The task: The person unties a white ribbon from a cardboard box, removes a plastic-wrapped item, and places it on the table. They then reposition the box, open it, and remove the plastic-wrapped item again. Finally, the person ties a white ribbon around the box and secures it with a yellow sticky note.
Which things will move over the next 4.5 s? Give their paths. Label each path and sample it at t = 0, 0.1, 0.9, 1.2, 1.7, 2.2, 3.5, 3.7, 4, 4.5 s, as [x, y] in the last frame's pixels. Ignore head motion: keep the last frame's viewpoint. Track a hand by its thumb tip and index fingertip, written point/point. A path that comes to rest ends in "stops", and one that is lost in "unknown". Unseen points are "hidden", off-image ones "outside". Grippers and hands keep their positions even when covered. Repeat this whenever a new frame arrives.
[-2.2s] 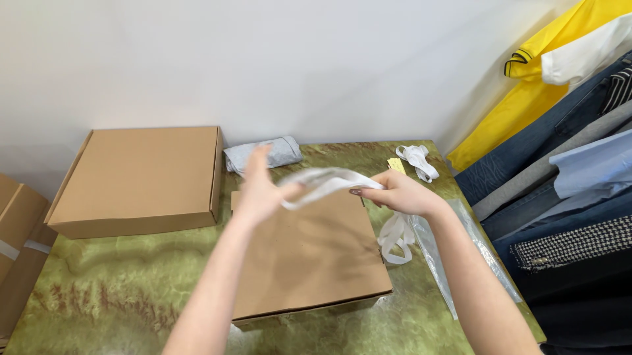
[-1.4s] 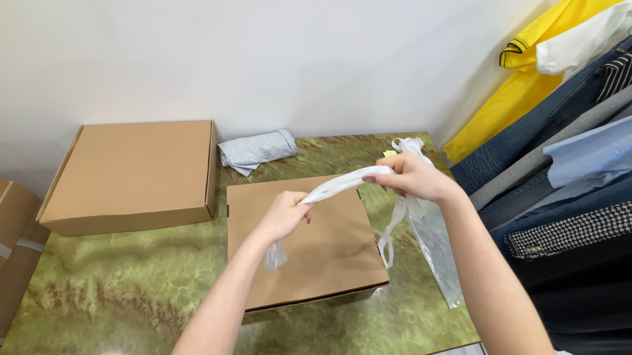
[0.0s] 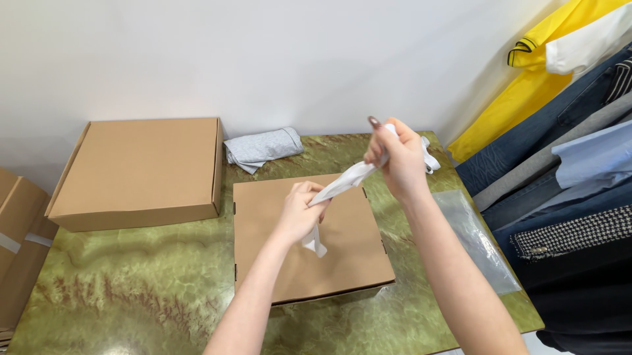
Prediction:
white ribbon: [348, 179] [349, 181] [320, 218] [327, 233] [359, 263] [457, 228] [418, 158] [422, 155] [427, 160] [427, 160]
left hand: [329, 201]/[322, 219] [329, 203]/[320, 220] [317, 184]/[311, 181] [329, 198]/[320, 183] [353, 229]/[360, 222] [368, 209]/[364, 201] [366, 185]/[352, 170] [366, 185]/[351, 171] [360, 189]/[345, 174] [265, 257]/[223, 257]
right hand: [373, 126]/[381, 143] [387, 130]/[391, 148] [335, 230]/[335, 231] [338, 235]/[335, 200] [344, 259]/[344, 257] [451, 209]/[454, 216] [419, 141]/[433, 131] [424, 138]/[434, 129] [427, 156]/[436, 144] [365, 249]/[377, 239]

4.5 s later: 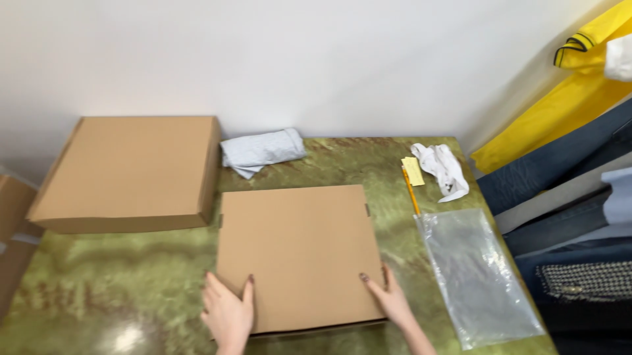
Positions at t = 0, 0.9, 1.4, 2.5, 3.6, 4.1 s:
brown cardboard mailer box: [298, 254] [312, 251] [394, 222] [311, 247] [311, 257] [313, 224]
left hand: [250, 279]/[206, 276] [231, 290]/[218, 287] [314, 268]/[296, 271] [221, 247]/[218, 237] [245, 317]/[224, 302] [239, 273]/[230, 260]
right hand: [365, 277]/[380, 262] [396, 299]/[391, 290] [485, 247]/[505, 232] outside/[265, 279] [378, 298]/[387, 291] [375, 262]/[389, 262]

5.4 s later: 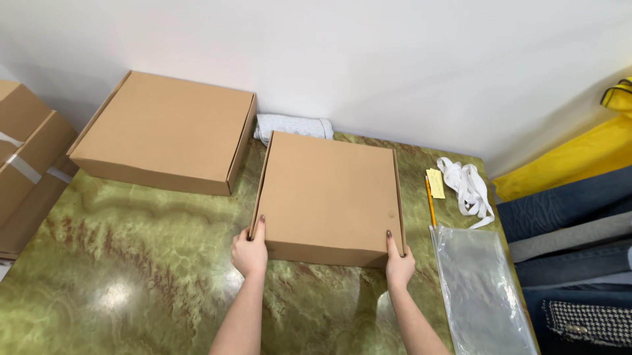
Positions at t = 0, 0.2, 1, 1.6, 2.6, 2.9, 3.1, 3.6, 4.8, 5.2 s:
brown cardboard mailer box: [330, 192] [329, 190] [329, 193] [328, 202] [333, 179] [332, 170] [332, 164] [335, 165] [334, 172] [334, 172]
left hand: [264, 219]/[253, 230] [265, 219]/[255, 230] [263, 226]/[248, 237] [254, 238]/[239, 263] [298, 232]/[286, 217] [296, 241]/[287, 229] [294, 240]/[288, 226] [293, 239]/[288, 231] [295, 185]/[280, 196] [295, 198]/[288, 207]
right hand: [389, 238]/[396, 246] [386, 232]/[394, 241] [383, 235]/[398, 253] [387, 254]/[409, 254] [454, 104]/[501, 84] [417, 78]/[464, 59] [399, 76]/[438, 49] [356, 167]/[363, 143] [356, 196]/[385, 194] [349, 197]/[365, 207]

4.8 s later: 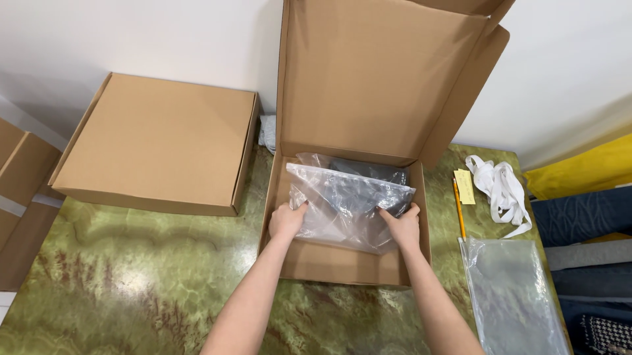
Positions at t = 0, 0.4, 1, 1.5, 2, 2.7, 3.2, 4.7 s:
clear plastic bags with dark garment: [350, 203] [344, 220] [343, 232] [360, 250] [239, 296] [153, 282] [124, 296] [129, 281]
left hand: [310, 203]/[293, 212] [311, 220]/[303, 228] [305, 232]/[303, 233] [306, 258]/[304, 250] [154, 334]/[147, 328] [69, 299]/[71, 295] [91, 291]/[82, 259] [292, 96]/[276, 107]
right hand: [379, 210]/[412, 205] [373, 217]/[390, 223] [379, 232]/[381, 232] [410, 253]/[418, 258] [296, 290]/[304, 284] [199, 297]/[208, 294] [136, 313]/[148, 275] [445, 115]/[446, 123]

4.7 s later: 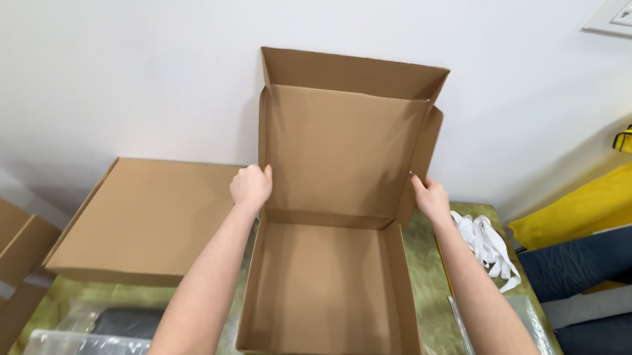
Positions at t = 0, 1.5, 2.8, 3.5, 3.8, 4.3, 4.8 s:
brown cardboard mailer box: [331, 232] [336, 283] [334, 285] [358, 269] [355, 260] [353, 258] [352, 265]
left hand: [271, 168]/[258, 177] outside [265, 340]/[240, 299] [210, 289]/[221, 246] [227, 235]/[230, 244] [228, 237]/[227, 221] [219, 253]/[244, 231]
right hand: [408, 176]/[412, 182] outside [399, 348]/[440, 328] [496, 312]/[489, 302] [483, 263]/[474, 283] [475, 261]/[474, 277] [489, 278]/[453, 247]

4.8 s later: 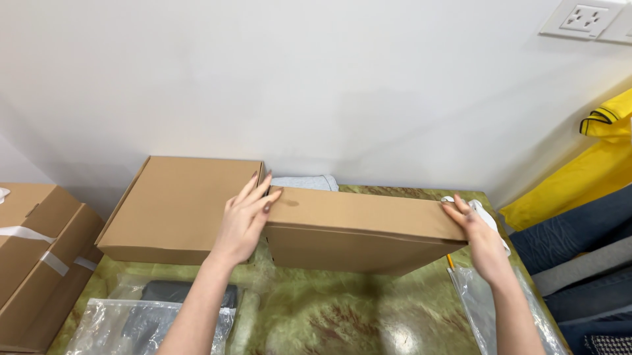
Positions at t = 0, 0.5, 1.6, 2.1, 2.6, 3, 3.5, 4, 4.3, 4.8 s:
brown cardboard mailer box: [363, 231] [357, 223] [351, 263] [346, 268] [346, 270] [348, 273] [370, 287] [334, 253] [237, 256] [136, 221]
left hand: [267, 205]/[282, 193] [336, 191]/[330, 172] [289, 291]/[277, 263] [326, 300]/[312, 274] [305, 274]/[292, 254] [294, 299]/[268, 274] [305, 312]/[285, 282] [251, 282]/[229, 248] [146, 287]/[131, 261] [48, 245]/[43, 229]
right hand: [471, 220]/[444, 202] [356, 193]/[357, 175] [445, 300]/[478, 274] [352, 300]/[364, 278] [384, 270]/[404, 255] [394, 297]/[412, 291] [446, 322]/[445, 304] [418, 282]/[415, 262] [321, 279]/[328, 257] [211, 235]/[237, 218]

